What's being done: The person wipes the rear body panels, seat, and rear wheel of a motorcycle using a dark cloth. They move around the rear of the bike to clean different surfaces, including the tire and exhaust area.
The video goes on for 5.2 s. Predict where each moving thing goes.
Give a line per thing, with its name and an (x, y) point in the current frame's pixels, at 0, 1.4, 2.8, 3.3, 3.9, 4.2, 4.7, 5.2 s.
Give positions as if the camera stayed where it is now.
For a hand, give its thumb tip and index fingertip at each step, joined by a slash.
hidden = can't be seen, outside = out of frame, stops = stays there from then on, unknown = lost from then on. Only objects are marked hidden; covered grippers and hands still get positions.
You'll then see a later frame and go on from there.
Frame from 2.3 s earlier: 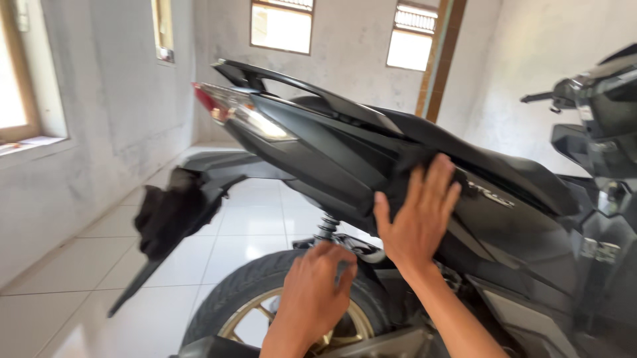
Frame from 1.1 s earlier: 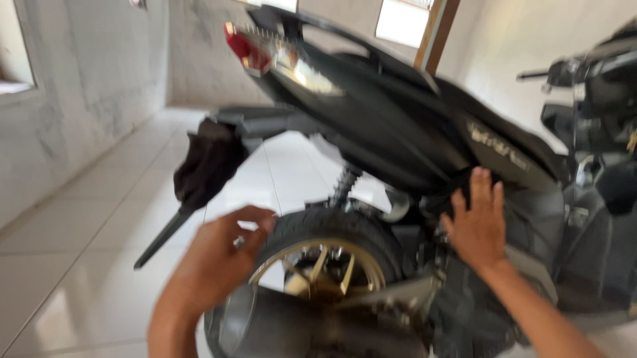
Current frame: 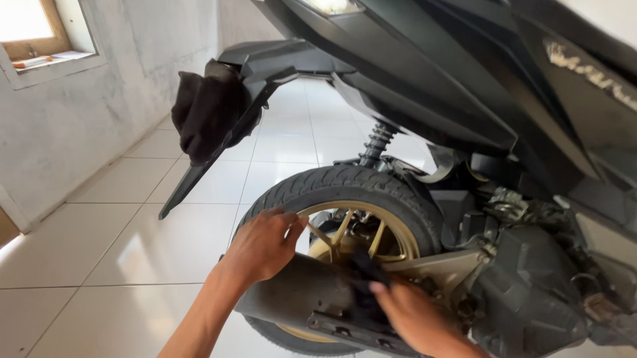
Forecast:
black wiping cloth: (368, 288) (417, 234) (468, 260) (461, 264) (470, 216) (474, 233) (447, 200) (441, 193)
left hand: (303, 220)/(298, 227) (292, 226)/(279, 234) (287, 229)/(271, 236) (289, 230)/(273, 236) (289, 231)/(275, 239) (288, 232)/(274, 240) (287, 231)/(272, 242) (288, 228)/(276, 237)
right hand: (376, 284)/(378, 287) (416, 255)/(419, 243) (481, 275)/(484, 251) (470, 280)/(472, 254) (485, 230)/(475, 206) (480, 254)/(463, 234) (450, 221)/(454, 196) (445, 214)/(450, 191)

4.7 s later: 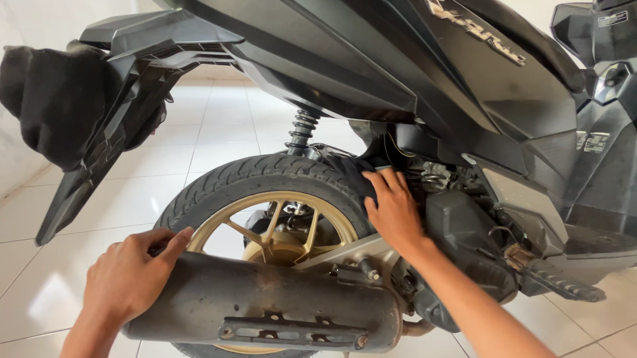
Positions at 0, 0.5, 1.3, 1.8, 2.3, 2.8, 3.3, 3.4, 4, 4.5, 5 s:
black wiping cloth: (362, 179) (355, 172) (235, 207) (308, 215) (283, 252) (277, 242) (276, 240) (284, 242) (274, 209) (271, 201) (291, 210)
left hand: (188, 232)/(176, 250) (187, 229)/(179, 243) (182, 227)/(175, 246) (180, 229)/(176, 250) (185, 227)/(177, 245) (178, 229)/(172, 247) (179, 227)/(175, 249) (178, 227)/(173, 244) (181, 228)/(175, 251) (176, 227)/(172, 245) (175, 229)/(170, 243)
right hand: (369, 199)/(368, 174) (363, 193)/(362, 169) (262, 215)/(243, 207) (319, 219)/(309, 204) (298, 261)/(282, 257) (271, 252)/(272, 222) (275, 242)/(280, 217) (284, 251)/(282, 229) (304, 213)/(280, 204) (281, 206)/(277, 182) (303, 211)/(299, 191)

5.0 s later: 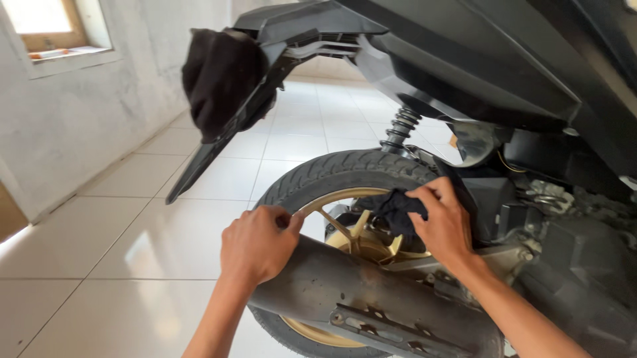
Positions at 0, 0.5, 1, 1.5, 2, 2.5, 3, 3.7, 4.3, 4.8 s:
black wiping cloth: (398, 211) (316, 212) (335, 205) (339, 213) (338, 210) (328, 234) (315, 210) outside (312, 222) (281, 323)
left hand: (301, 215)/(289, 227) (290, 219)/(291, 224) (295, 221)/(290, 227) (294, 222)/(291, 227) (289, 221)/(291, 225) (282, 224)/(287, 231) (282, 221)/(287, 226) (185, 253)/(200, 243) (210, 282)/(220, 273) (234, 311)/(246, 302)
right hand: (410, 213)/(410, 192) (338, 201)/(319, 196) (354, 197)/(341, 190) (353, 208)/(353, 199) (348, 209)/(354, 200) (340, 242)/(329, 225) (322, 207)/(322, 206) outside/(317, 336) (277, 275)/(282, 268) (302, 344)/(296, 314)

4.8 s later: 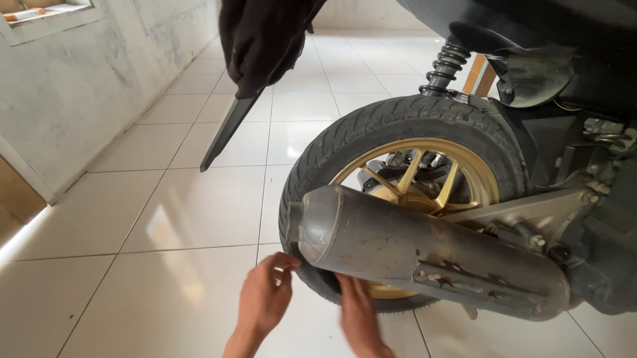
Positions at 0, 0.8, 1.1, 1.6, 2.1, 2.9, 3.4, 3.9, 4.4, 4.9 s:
black wiping cloth: (326, 279) (385, 302) (356, 285) (393, 295) (385, 287) (398, 289) (402, 291) (407, 277) (403, 284) (366, 280)
left hand: (286, 271)/(295, 261) (305, 306)/(314, 296) (307, 313)/(314, 300) (333, 345)/(342, 295) outside/(334, 318) (360, 352)/(343, 315) (355, 343)/(341, 307) (357, 347)/(338, 313) (353, 345)/(335, 315) (343, 345)/(323, 316)
right hand: (349, 298)/(341, 270) (395, 323)/(393, 289) (353, 300)/(337, 272) (401, 313)/(388, 290) (406, 310)/(375, 289) (414, 299)/(400, 274) (415, 304)/(401, 281) (413, 299)/(403, 280) (417, 296)/(407, 276) (380, 290)/(375, 271)

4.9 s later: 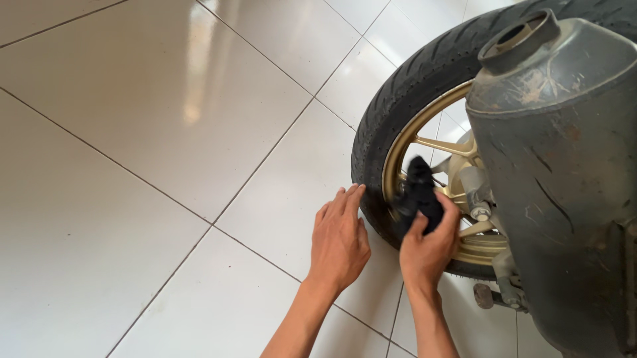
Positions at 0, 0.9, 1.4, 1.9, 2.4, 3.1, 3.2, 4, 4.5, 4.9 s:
black wiping cloth: (418, 197) (408, 161) (411, 205) (415, 174) (450, 245) (371, 224) (376, 224) (363, 213) (345, 187) (337, 175)
left hand: (355, 225)/(359, 187) (351, 219)/(356, 177) (340, 231)/(355, 184) (342, 227)/(354, 182) (338, 221)/(354, 186) (368, 198)/(361, 199) (351, 183)/(349, 190) (383, 207)/(354, 164) (333, 165)/(357, 189) (324, 151)/(344, 165)
right hand: (423, 216)/(436, 196) (379, 181)/(391, 146) (403, 240)/(394, 208) (405, 193)/(409, 154) (445, 255)/(453, 235) (378, 212)/(390, 204) (400, 207)/(401, 200) (384, 190)/(368, 189) (376, 164)/(390, 132) (393, 174)/(414, 155)

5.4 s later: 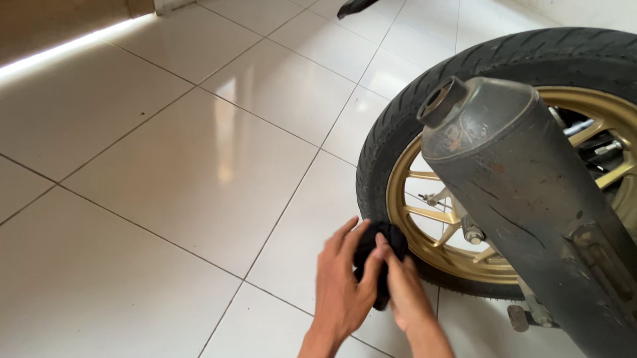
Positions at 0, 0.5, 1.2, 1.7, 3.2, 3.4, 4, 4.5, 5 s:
black wiping cloth: (378, 257) (383, 260) (418, 211) (406, 195) (456, 265) (435, 255) (445, 290) (427, 269) (434, 270)
left hand: (380, 248)/(365, 219) (366, 246)/(369, 250) (370, 247)/(382, 250) (354, 243)/(366, 242) (354, 297)/(349, 285) (345, 308)/(338, 290) (382, 313)/(382, 301) (388, 293)/(391, 283) (371, 265)/(377, 253)
right hand: (386, 238)/(376, 241) (391, 248)/(416, 233) (397, 223)/(408, 203) (394, 199)/(411, 188) (472, 284)/(479, 259) (426, 266)/(438, 254) (467, 311)/(463, 280) (441, 279)/(440, 266) (437, 276)/(445, 256)

